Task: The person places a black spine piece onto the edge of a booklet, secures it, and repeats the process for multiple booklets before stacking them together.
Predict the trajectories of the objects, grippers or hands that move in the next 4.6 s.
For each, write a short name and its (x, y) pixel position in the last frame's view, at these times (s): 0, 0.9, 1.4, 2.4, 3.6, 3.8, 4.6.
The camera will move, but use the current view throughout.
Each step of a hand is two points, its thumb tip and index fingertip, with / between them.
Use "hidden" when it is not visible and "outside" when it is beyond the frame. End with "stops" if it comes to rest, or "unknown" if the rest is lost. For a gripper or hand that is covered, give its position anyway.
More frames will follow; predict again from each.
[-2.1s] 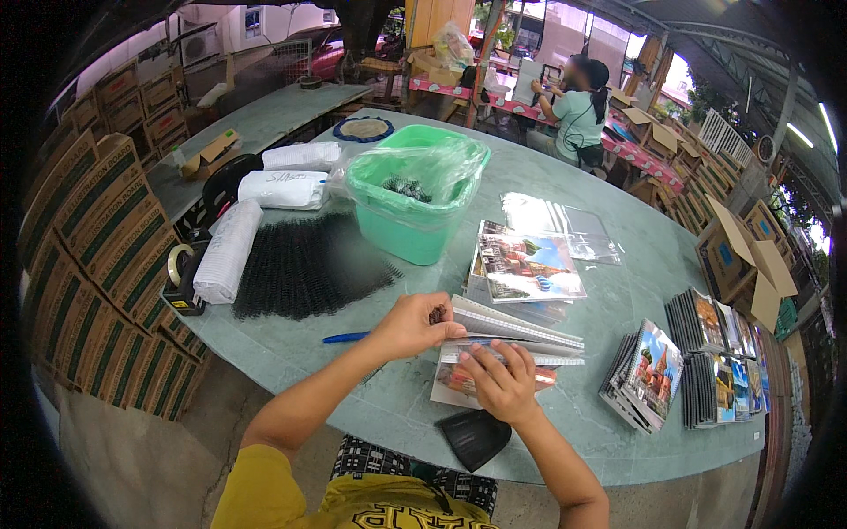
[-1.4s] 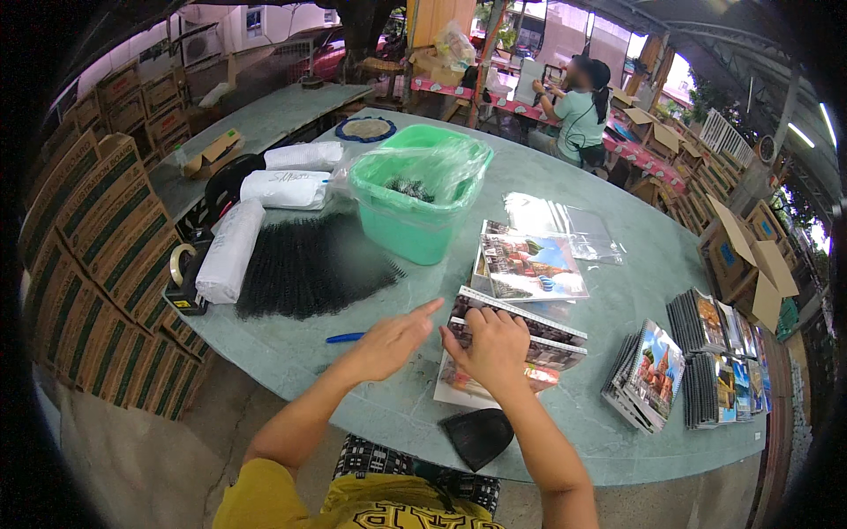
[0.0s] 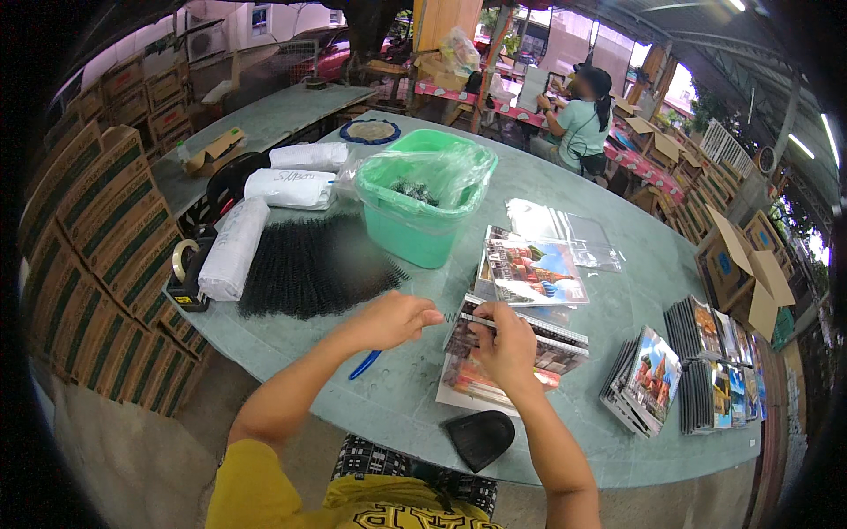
blue-handled cutting pliers: (367, 361) (396, 366) (453, 338) (383, 367) stops
black rubber pad: (480, 438) (480, 438) (480, 438) (469, 349) (488, 369) (474, 383) (504, 386)
black spiral binding coil: (430, 315) (405, 319) (426, 304) (458, 306) (468, 323) (494, 330) (504, 336)
left hand: (439, 322)/(430, 318) (376, 381)/(386, 361) (431, 348)/(432, 320) (458, 346)/(467, 325) (474, 347)/(488, 329) (475, 369)/(491, 352) (505, 372)/(525, 356)
right hand: (469, 326)/(477, 314) (470, 323)/(480, 311) (475, 328)/(483, 319) (521, 348)/(524, 340) (528, 353)/(533, 344) (546, 358)/(547, 353) (540, 359)/(542, 357)

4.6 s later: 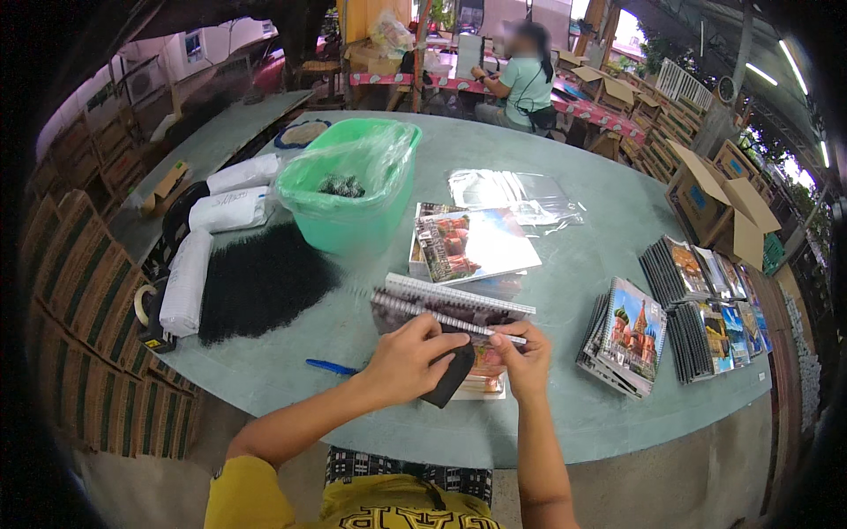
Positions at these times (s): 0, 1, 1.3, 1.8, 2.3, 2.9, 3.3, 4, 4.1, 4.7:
blue-handled cutting pliers: (333, 368) (333, 368) (333, 368) (333, 368) (333, 368) (344, 357) (358, 327) (325, 297) (344, 289) (325, 299)
black rubber pad: (449, 373) (486, 397) (463, 422) stops
booklet with cathedral cover: (453, 328) (450, 330) (451, 327) (442, 327) (429, 332) (428, 336) (421, 335) (435, 333) (435, 330) (456, 325)
black spiral binding coil: (443, 319) (437, 320) (440, 314) (431, 317) (419, 319) (418, 317) (419, 322) (442, 326) (438, 336) (459, 310)
left hand: (449, 357)/(465, 338) (488, 394)/(502, 379) (486, 378)/(496, 358) (512, 353)/(513, 338) (517, 351)/(517, 336) (340, 376)/(344, 350) (366, 342)/(372, 323) (348, 311)/(345, 301) (370, 304)/(368, 299) (335, 313)/(327, 289)
right hand: (491, 336)/(494, 332) (537, 326)/(488, 329) (497, 339)/(495, 326) (499, 345)/(493, 340) (501, 352)/(499, 342) (371, 305)/(370, 283) (386, 313)/(365, 299) (383, 315)/(387, 303) (377, 330)/(380, 321) (486, 339)/(483, 314)

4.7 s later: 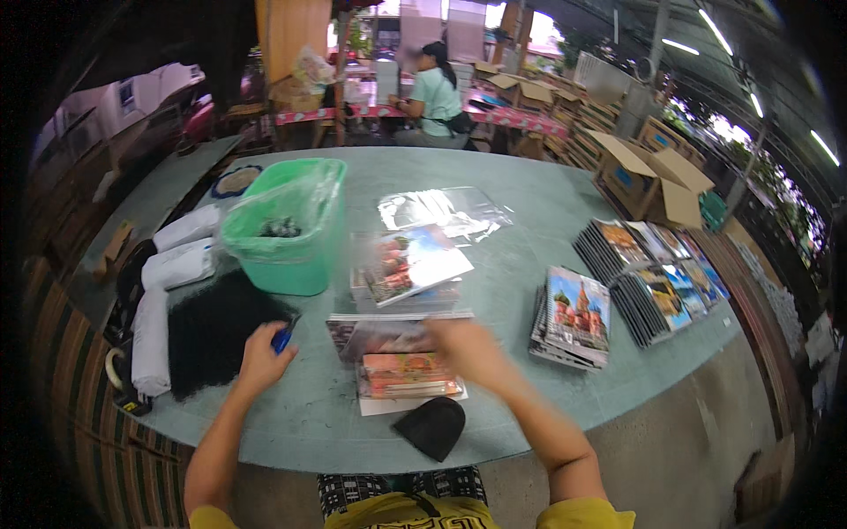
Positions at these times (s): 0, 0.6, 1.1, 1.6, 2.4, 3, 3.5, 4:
blue-handled cutting pliers: (283, 337) (292, 377) (288, 392) stops
booklet with cathedral cover: (404, 339) (573, 309) stops
black spiral binding coil: (404, 324) (604, 317) (597, 323) hidden hidden hidden hidden hidden
left hand: (294, 350)/(283, 329) (298, 387)/(284, 367) (229, 347)/(222, 352) (247, 421)/(243, 422) (262, 393)/(250, 392) stops
right hand: (436, 348)/(428, 326) (598, 321)/(597, 307) (468, 327)/(464, 308) (346, 391)/(342, 389) (310, 413)/(319, 411) stops

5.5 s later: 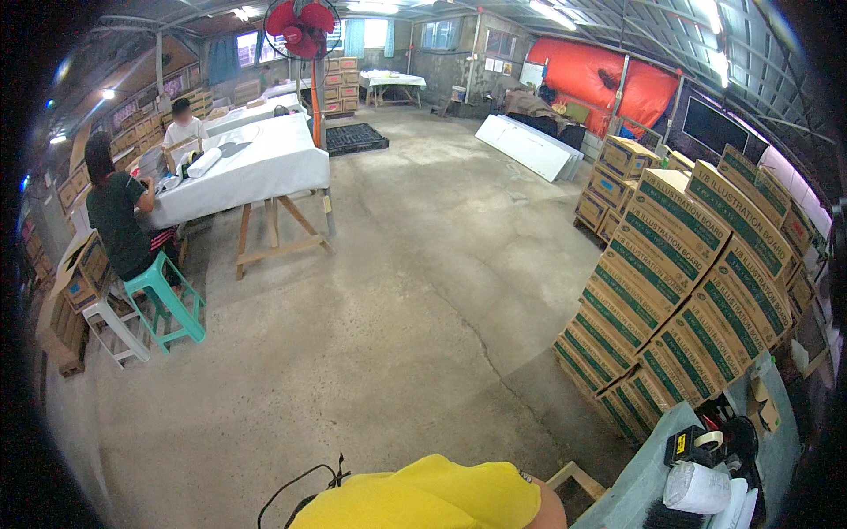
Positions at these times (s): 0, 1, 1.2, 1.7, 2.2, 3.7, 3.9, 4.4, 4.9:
left hand: outside outside outside outside/(649, 516) outside/(647, 522) unknown

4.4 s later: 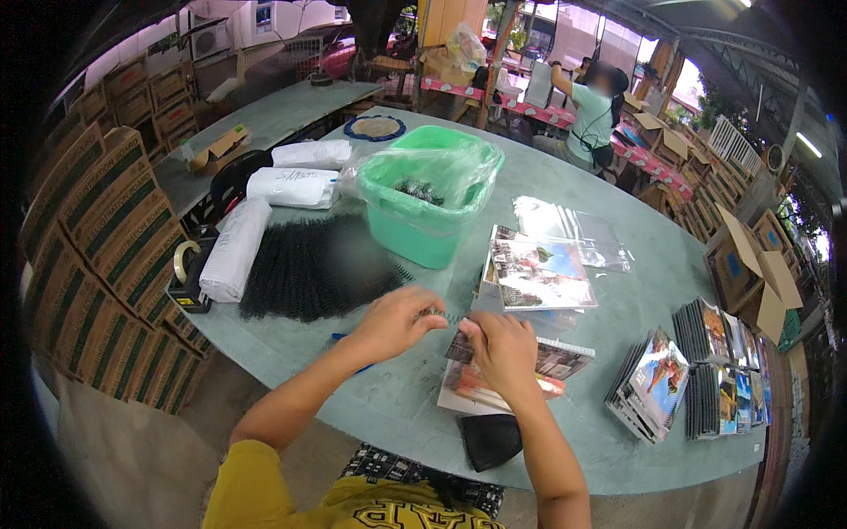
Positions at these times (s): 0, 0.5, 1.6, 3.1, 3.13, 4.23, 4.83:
blue-handled cutting pliers: (349, 349) (349, 349) (464, 335) (449, 381) stops
black rubber pad: (492, 440) (492, 440) (492, 440) (449, 318) (460, 334) (484, 372) (506, 390)
booklet with cathedral cover: (521, 349) (520, 347) (525, 343) (512, 348) (514, 349) (500, 344) (501, 343)
black spiral binding coil: (439, 315) (434, 301) (452, 303) hidden hidden (483, 326) (512, 331)
left hand: (444, 326)/(440, 311) (455, 321)/(449, 308) (444, 346)/(441, 316) (449, 340)/(464, 319) (448, 339)/(464, 318) (476, 361)/(492, 346) (507, 362)/(523, 348)
right hand: (472, 326)/(477, 314) (474, 330)/(482, 310) (488, 326)/(496, 313) (533, 352)/(536, 346) (532, 351)/(536, 346) (530, 356)/(531, 343) (550, 360)/(546, 352)

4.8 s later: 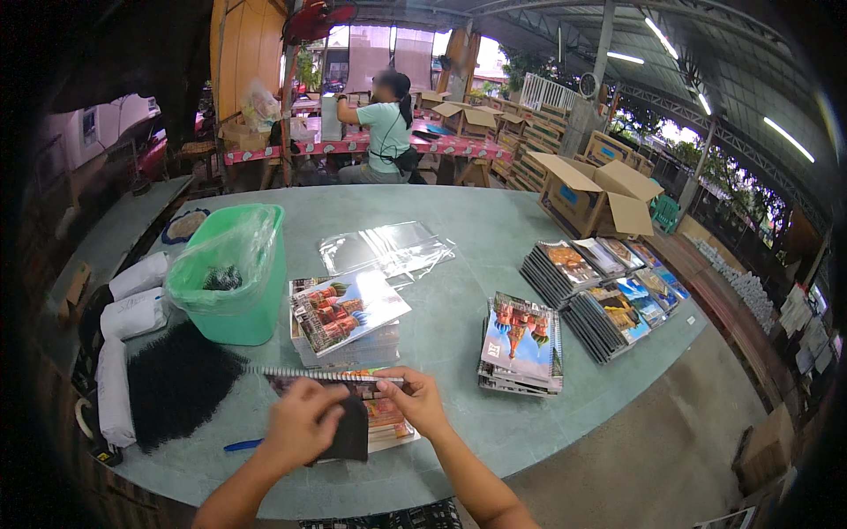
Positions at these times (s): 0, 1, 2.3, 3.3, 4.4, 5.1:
blue-handled cutting pliers: (245, 446) (245, 446) (256, 457) (242, 404) (233, 433) (259, 440)
black rubber pad: (344, 428) (379, 480) stops
booklet with cathedral cover: (337, 386) (336, 389) (330, 382) (337, 387) (329, 378) (513, 334)
black spiral binding coil: (324, 376) (312, 382) (315, 367) (339, 374) (324, 359) (483, 339)
left hand: (330, 405)/(335, 387) (371, 414)/(368, 390) (257, 468)/(251, 436) (277, 417)/(269, 396) (256, 441)/(253, 434) (273, 448)/(254, 430)
right hand: (379, 383)/(375, 377) (386, 387)/(380, 372) (368, 366)/(366, 337) (283, 379)/(277, 364) (328, 392)/(323, 358) (432, 327)/(438, 310)

